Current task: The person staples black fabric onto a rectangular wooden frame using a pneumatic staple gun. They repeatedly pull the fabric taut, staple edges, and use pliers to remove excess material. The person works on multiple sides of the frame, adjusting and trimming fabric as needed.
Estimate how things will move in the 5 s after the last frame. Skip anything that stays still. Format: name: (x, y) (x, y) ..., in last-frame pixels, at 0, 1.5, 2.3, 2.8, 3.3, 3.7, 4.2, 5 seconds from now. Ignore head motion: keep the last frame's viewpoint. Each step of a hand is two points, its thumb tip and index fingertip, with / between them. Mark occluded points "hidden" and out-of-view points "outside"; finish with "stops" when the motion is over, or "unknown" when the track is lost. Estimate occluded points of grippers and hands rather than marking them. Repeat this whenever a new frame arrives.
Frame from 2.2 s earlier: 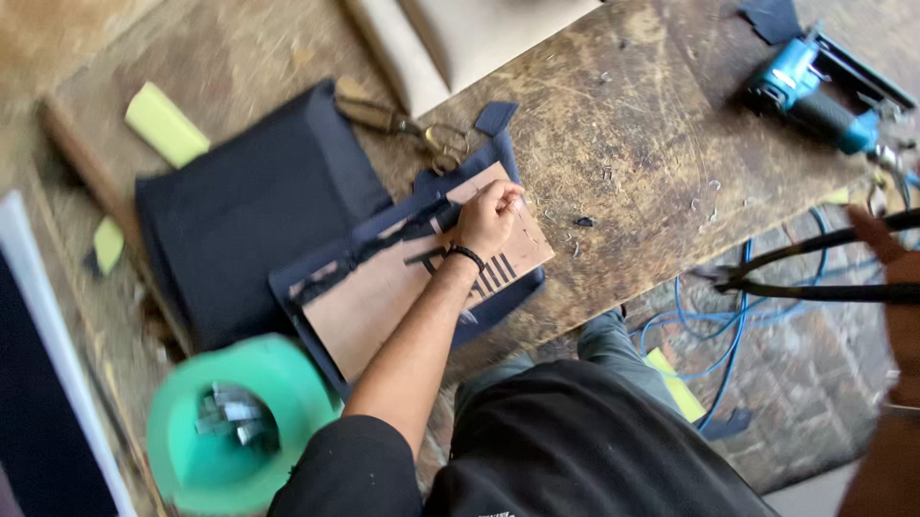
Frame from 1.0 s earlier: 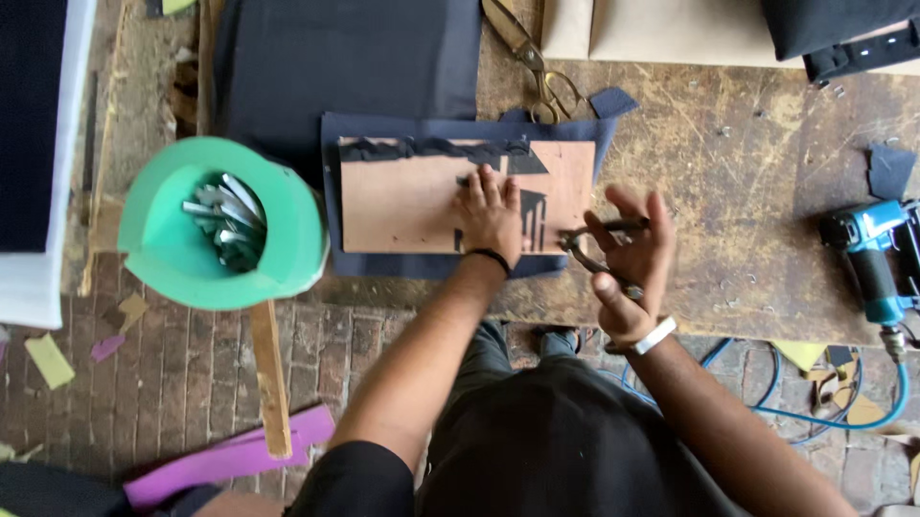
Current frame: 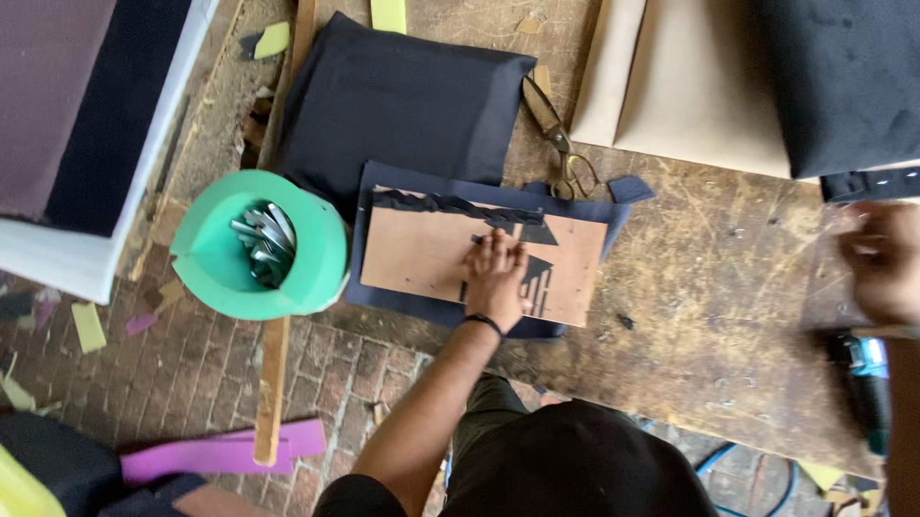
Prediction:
plywood panel with black fabric: (483, 254) (507, 235) (629, 249) (588, 223) (597, 221) (775, 292) (722, 286) (742, 285)
blue pneumatic staple gun: (867, 376) (867, 376) (867, 376) (867, 376) (867, 376) (867, 376) (867, 376) (898, 331)
left hand: (524, 295)/(521, 240) (473, 260)/(458, 142) (578, 268)/(568, 87) (490, 184)/(489, 86) (506, 195)/(497, 97) (745, 203)/(751, 96) (749, 162)/(771, 55) (747, 180)/(755, 61)
right hand: (844, 246)/(831, 225) (577, 293)/(594, 260) (729, 269)/(681, 253) (675, 319)/(645, 315) (659, 298)/(677, 268) (756, 211)/(799, 126) (743, 175)/(772, 125) (846, 347)/(896, 333)

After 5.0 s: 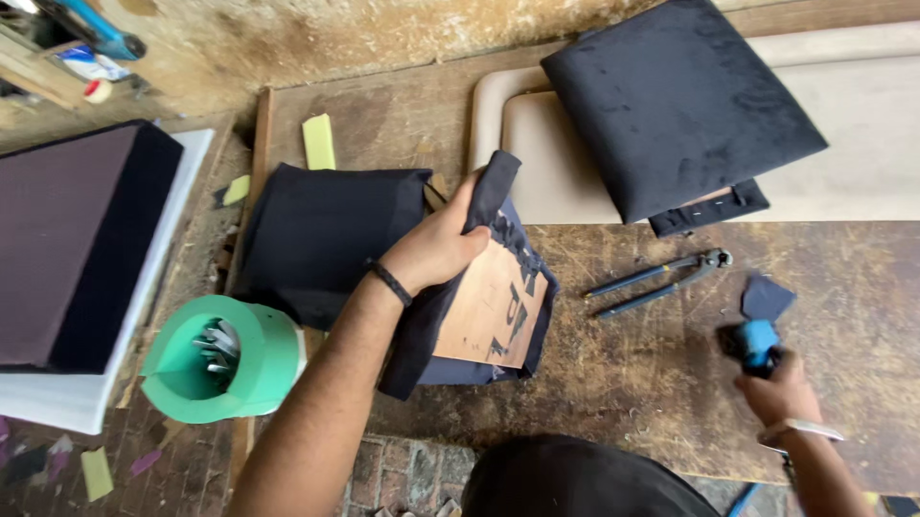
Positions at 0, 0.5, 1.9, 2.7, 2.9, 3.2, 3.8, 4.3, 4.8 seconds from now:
plywood panel with black fabric: (482, 294) (477, 305) (453, 291) (429, 288) (432, 290) (441, 292) (437, 287) (422, 274) (420, 279)
blue-handled pincer pliers: (663, 280) (663, 280) (663, 280) (663, 280) (663, 280) (667, 273) (675, 297) (461, 385) (460, 402)
blue pneumatic staple gun: (759, 353) (563, 233) (550, 363) stops
left hand: (487, 231)/(477, 166) (486, 239)/(479, 164) (450, 251)/(441, 192) (431, 325)/(386, 235) (411, 349)/(366, 262) (407, 337)/(379, 267) (384, 294)/(381, 243) (342, 280)/(372, 240) (350, 285)/(380, 241)
right hand: (724, 375)/(766, 357) (561, 271)/(562, 217) (484, 358)/(484, 351) (489, 342)/(486, 334) (617, 301)/(623, 267) (618, 280)/(642, 265) (655, 331)/(679, 287) (508, 434)/(462, 368) (496, 400)/(460, 373)

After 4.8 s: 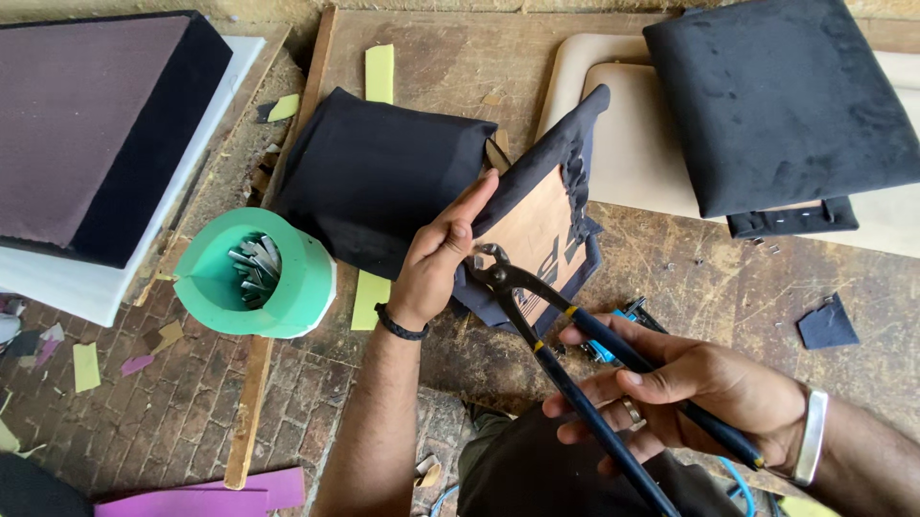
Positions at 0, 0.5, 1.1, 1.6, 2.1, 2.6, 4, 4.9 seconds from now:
plywood panel with black fabric: (535, 227) (528, 223) (503, 246) (519, 225) (499, 237) (510, 231) (565, 252) (564, 254)
blue-handled pincer pliers: (592, 362) (549, 307) (680, 280) (714, 295) stops
blue pneumatic staple gun: (621, 330) (621, 330) (621, 330) (621, 330) (621, 330) (621, 330) (638, 366) (638, 317)
left hand: (465, 217)/(493, 178) (458, 217)/(484, 179) (450, 266)/(434, 218) (453, 302)/(457, 291) (458, 183)/(475, 144) (464, 258)/(450, 209) (534, 290)/(535, 197) (543, 285)/(544, 176)
right hand: (622, 368)/(560, 334) (590, 367)/(573, 331) (668, 317)/(669, 283) (471, 270)/(476, 318) (464, 296)/(488, 315) (461, 297)/(476, 317) (609, 393)/(611, 357) (613, 352)/(628, 302)

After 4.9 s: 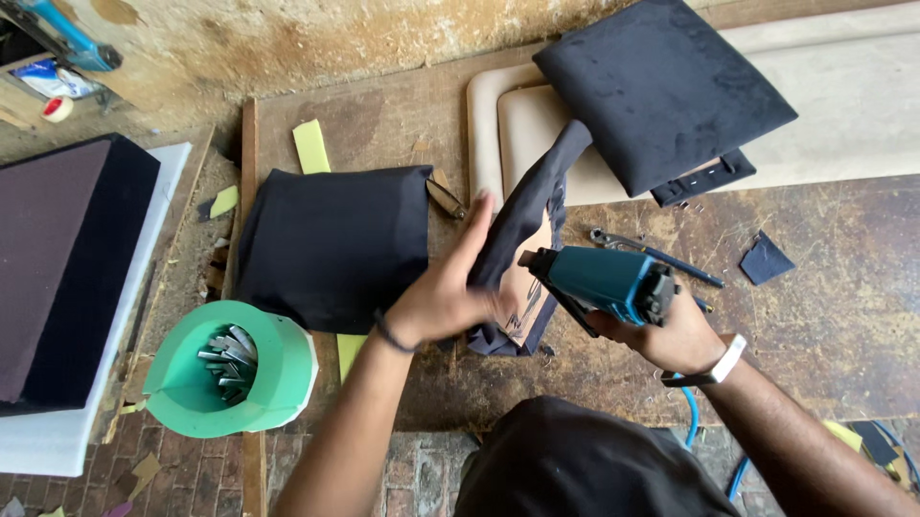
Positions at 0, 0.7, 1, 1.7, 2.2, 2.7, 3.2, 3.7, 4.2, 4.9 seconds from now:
plywood panel with black fabric: (523, 251) (547, 251) (542, 243) (522, 252) (532, 247) (546, 243) (524, 236) (485, 265) (517, 264) (521, 252)
blue pneumatic staple gun: (601, 284) (646, 243) (618, 271) (850, 301) (630, 276) (642, 301) stops
left hand: (513, 283)/(486, 190) (533, 260)/(532, 166) (527, 277)/(526, 164) (504, 271)/(505, 166) (519, 280)/(505, 185) (548, 270)/(523, 188) (389, 300)/(420, 276) (457, 254)/(432, 206) (413, 233)/(422, 227) (428, 205)/(424, 193)
right hand: (592, 327)/(591, 280) (622, 289)/(625, 242) (600, 311)/(601, 264) (873, 305)/(857, 254) (646, 309)/(640, 259) (601, 257)/(615, 192) (612, 172)/(644, 129) (567, 244)/(606, 182) (546, 221)/(547, 200) (574, 207)/(570, 187)

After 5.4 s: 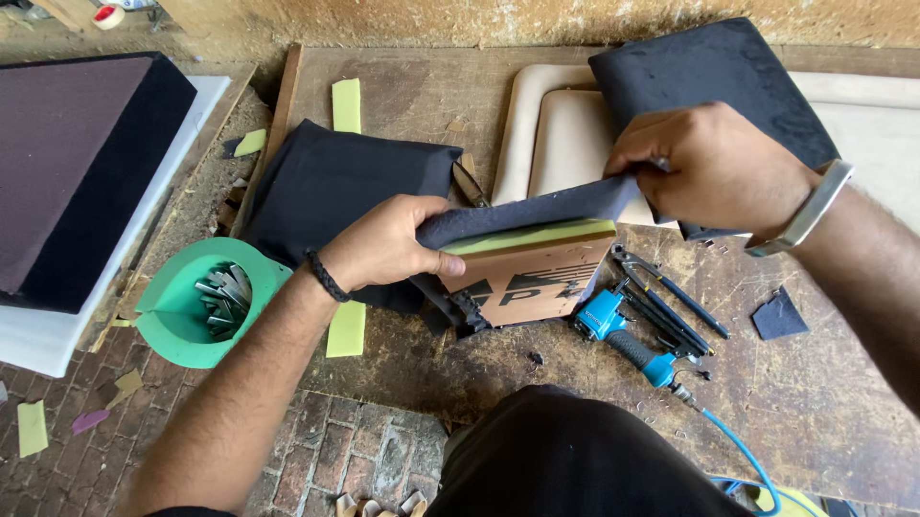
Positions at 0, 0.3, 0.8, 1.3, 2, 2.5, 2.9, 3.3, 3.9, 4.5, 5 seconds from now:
plywood panel with black fabric: (525, 261) (524, 264) (515, 289) (508, 311) (515, 235) (540, 237) (511, 225) (517, 213) (491, 206) (502, 212) (514, 219)
blue pneumatic staple gun: (635, 333) (635, 333) (635, 333) (635, 333) (632, 305) (637, 214) (591, 292) (618, 293) (618, 293) (612, 323) (602, 291)
left hand: (464, 271)/(463, 230) (465, 268)/(458, 246) (486, 291)/(468, 276) (584, 241)/(597, 211) (532, 181)/(546, 118) (557, 189)/(569, 132) (537, 176)/(539, 131) (532, 160)/(535, 128) (434, 183)/(451, 182) (462, 244)/(451, 167) (482, 253)/(473, 163)
right hand: (637, 168)/(610, 171) (591, 250)/(585, 223) (583, 245)/(603, 233) (600, 258)/(614, 240) (615, 340)/(635, 317) (617, 250)/(629, 214) (600, 325)/(607, 291) (490, 245)/(479, 268) (445, 260)/(437, 260) (592, 361)/(601, 342) (594, 324)/(598, 304)

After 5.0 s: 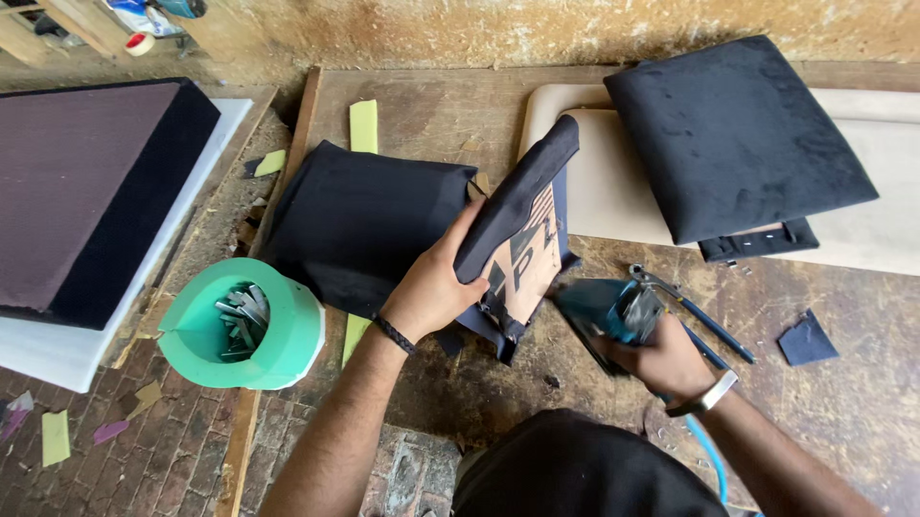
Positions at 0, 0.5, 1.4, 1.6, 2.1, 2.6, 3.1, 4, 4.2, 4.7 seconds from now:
plywood panel with black fabric: (520, 247) (527, 255) (500, 267) (518, 321) (534, 360) (539, 348) (534, 329) (533, 338) (537, 337) (546, 336)
blue pneumatic staple gun: (611, 316) (591, 290) (666, 339) (716, 404) (706, 405) stops
brass-handled scissors: (502, 205) (502, 205) (502, 205) (502, 205) (502, 205) (495, 227) (453, 276) (419, 296) (432, 317) (353, 285)
left hand: (488, 281)/(478, 193) (498, 272)/(491, 196) (430, 257)/(425, 233) (430, 339)/(433, 331) (453, 420)/(436, 423) (449, 395)/(451, 390) (455, 336)/(459, 322) (455, 328)/(454, 327) (445, 322)/(443, 321) (437, 334)/(435, 330)
right hand: (603, 349)/(608, 327) (580, 322)/(579, 278) (667, 375)/(672, 348) (701, 438)/(701, 384) (595, 333)/(590, 311) (547, 267)/(550, 245) (564, 352)/(589, 353) (538, 345)/(543, 330) (550, 397)/(573, 396) (476, 366)/(470, 399)

